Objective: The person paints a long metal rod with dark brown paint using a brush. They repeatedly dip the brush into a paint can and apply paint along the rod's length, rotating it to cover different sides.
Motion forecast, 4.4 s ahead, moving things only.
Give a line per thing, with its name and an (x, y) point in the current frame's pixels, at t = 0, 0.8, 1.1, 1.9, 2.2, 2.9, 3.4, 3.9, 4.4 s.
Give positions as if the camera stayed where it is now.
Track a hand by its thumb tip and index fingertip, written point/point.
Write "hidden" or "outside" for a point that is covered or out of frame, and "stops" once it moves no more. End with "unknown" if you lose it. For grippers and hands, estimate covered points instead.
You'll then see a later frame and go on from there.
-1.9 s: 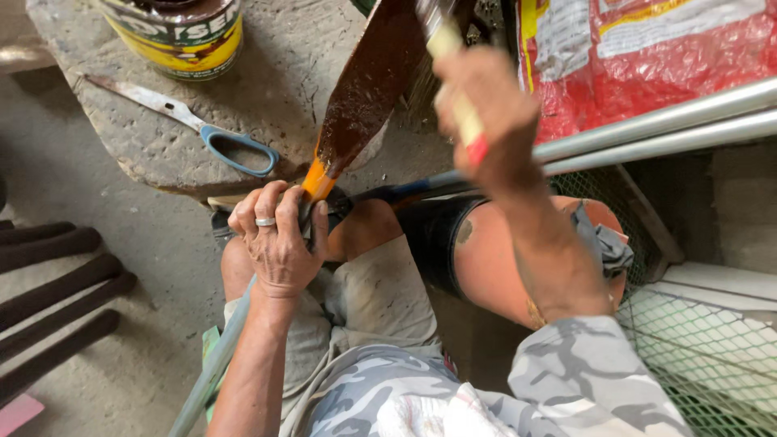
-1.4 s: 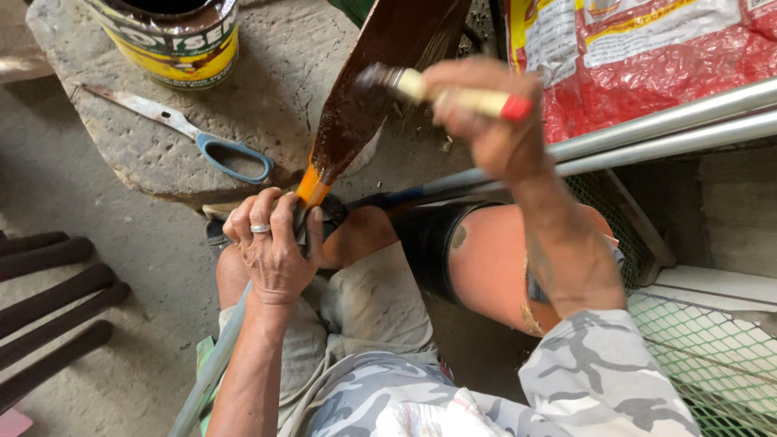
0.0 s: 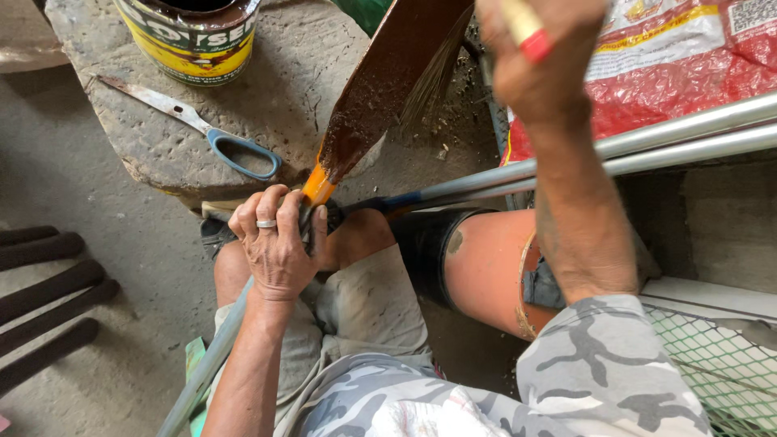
paintbrush with red-tipped handle: (517, 17) (372, 187) (458, 92) (421, 173) (493, 81) (368, 191) (346, 147) (341, 160) (368, 138)
right hand: (478, 4)/(485, 14) (376, 215)/(370, 191) (472, 99)/(455, 86) (427, 183)/(416, 168) (486, 88)/(480, 69) (369, 206)/(359, 186) (342, 144)/(336, 133) (327, 147)/(320, 147) (363, 121)/(354, 129)

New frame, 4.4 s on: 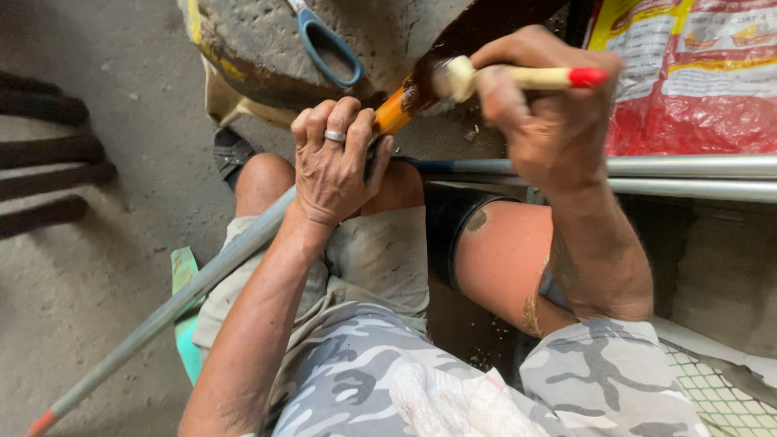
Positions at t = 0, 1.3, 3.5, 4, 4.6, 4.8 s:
long metal rod with flat blade: (390, 115) (382, 124) (368, 131) (344, 132) (349, 130) (351, 129)
paintbrush with red-tipped handle: (492, 78) (466, 185) (562, 66) (532, 83) (516, 61) (557, 49)
left hand: (388, 143)/(370, 111) (373, 148)/(363, 120) (355, 160)/(344, 130) (340, 164)/(314, 153) stops
right hand: (497, 56)/(478, 65) (468, 197)/(466, 182) (548, 83)/(570, 58) (537, 115)/(531, 100) (502, 95)/(512, 76) (552, 61)/(557, 39)

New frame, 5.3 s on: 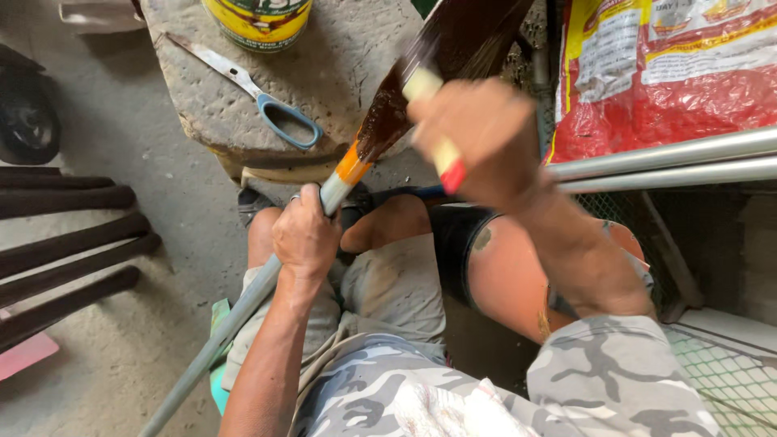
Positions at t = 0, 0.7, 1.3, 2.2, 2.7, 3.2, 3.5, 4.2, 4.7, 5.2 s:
paintbrush with red-tipped handle: (427, 103) (429, 104) (371, 131) (311, 114) (392, 61) (413, 89) (465, 105) (423, 189) (447, 169) (447, 159)
left hand: (336, 204)/(316, 200) (337, 202)/(320, 198) (325, 199)/(320, 199) (329, 198)/(322, 196) (330, 200)/(323, 199) (326, 195)/(321, 195) (327, 195)/(316, 183) (337, 203)/(323, 188) (343, 215)/(337, 197) (345, 209)/(332, 192)
right hand: (424, 134)/(426, 123) (433, 137)/(431, 128) (378, 112)/(376, 115) (301, 105)/(324, 95) (352, 86)/(364, 94) (412, 86)/(406, 88) (467, 107)/(466, 95) (437, 207)/(432, 191) (457, 181)/(451, 164) (437, 185)/(435, 171)

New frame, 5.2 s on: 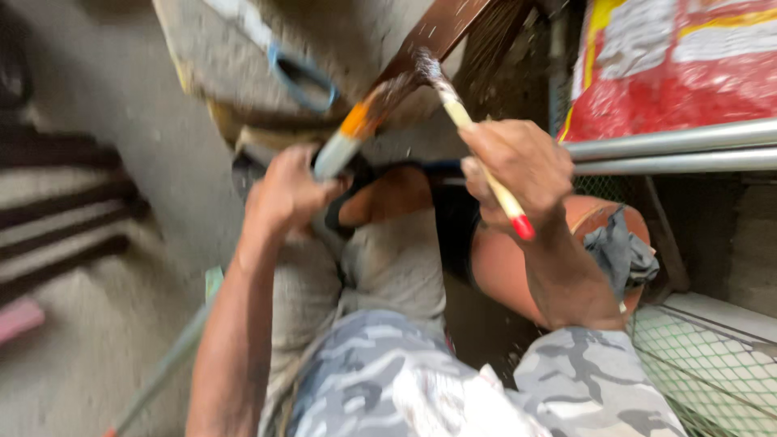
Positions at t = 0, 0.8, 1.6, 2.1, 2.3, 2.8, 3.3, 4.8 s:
long metal rod with flat blade: (354, 123) (338, 131) (350, 97) (357, 96) (371, 105) (356, 110) (356, 103) (352, 100)
paintbrush with red-tipped handle: (467, 131) (527, 186) (553, 172) (527, 168) (517, 161) (574, 106) outside outside
left hand: (348, 182)/(333, 164) (326, 187)/(305, 187) (335, 157)/(305, 162) (331, 159)/(304, 171) (341, 164)/(317, 173) (330, 171)/(308, 175) (326, 164)/(312, 164) (322, 163)/(309, 166)
right hand: (453, 160)/(454, 144) (534, 207)/(529, 189) (580, 190)/(563, 167) (555, 182)/(538, 162) (545, 178)/(529, 155) (604, 122)/(587, 94) (580, 10)/outside outside

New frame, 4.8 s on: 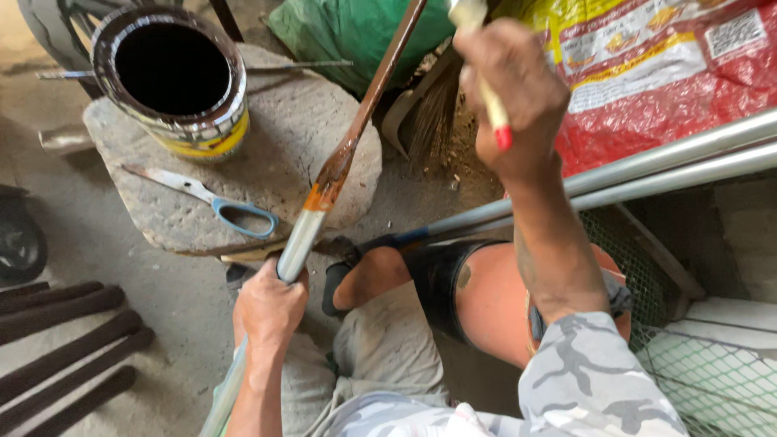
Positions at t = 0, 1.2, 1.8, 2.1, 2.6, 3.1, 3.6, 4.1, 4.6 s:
long metal rod with flat blade: (316, 205) (331, 197) (327, 198) (330, 200) (318, 203) (315, 203) stops
paintbrush with red-tipped handle: (477, 49) (391, 227) (363, 249) (396, 216) (439, 117) (382, 198) outside (355, 227) (366, 218)
left hand: (299, 266)/(289, 269) (307, 267)/(286, 263) (307, 267)/(283, 259) (303, 268)/(284, 260) (301, 265)/(276, 243) (304, 266)/(280, 241) (306, 258)/(295, 235) (309, 252)/(298, 228) (310, 256)/(288, 237)
right hand: (456, 70)/(451, 42) (383, 254)/(372, 236) (371, 263)/(363, 247) (393, 240)/(390, 217) (445, 122)/(433, 101) (397, 211)/(388, 191) (461, 15)/outside (369, 236)/(356, 217) (381, 231)/(378, 216)

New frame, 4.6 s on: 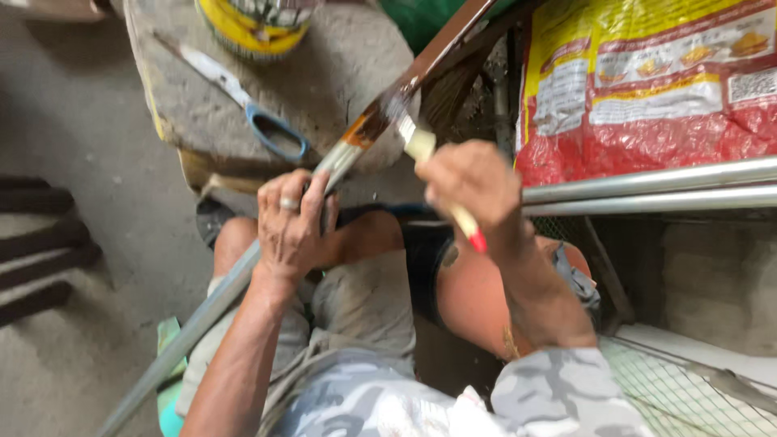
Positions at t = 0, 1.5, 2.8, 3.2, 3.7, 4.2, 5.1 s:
paintbrush with red-tipped handle: (430, 163) (510, 196) (487, 127) (595, 12) outside (532, 42) (580, 26)
left hand: (332, 198)/(324, 170) (301, 214)/(280, 199) (323, 207)/(316, 181) (350, 182)/(351, 151) (340, 181)/(339, 150) stops
right hand: (441, 179)/(443, 163) (526, 218)/(521, 191) (505, 143)/(494, 122) (589, 32)/(587, 8) (537, 41)/(547, 10) (526, 42)/(532, 14) (577, 53)/(567, 27)

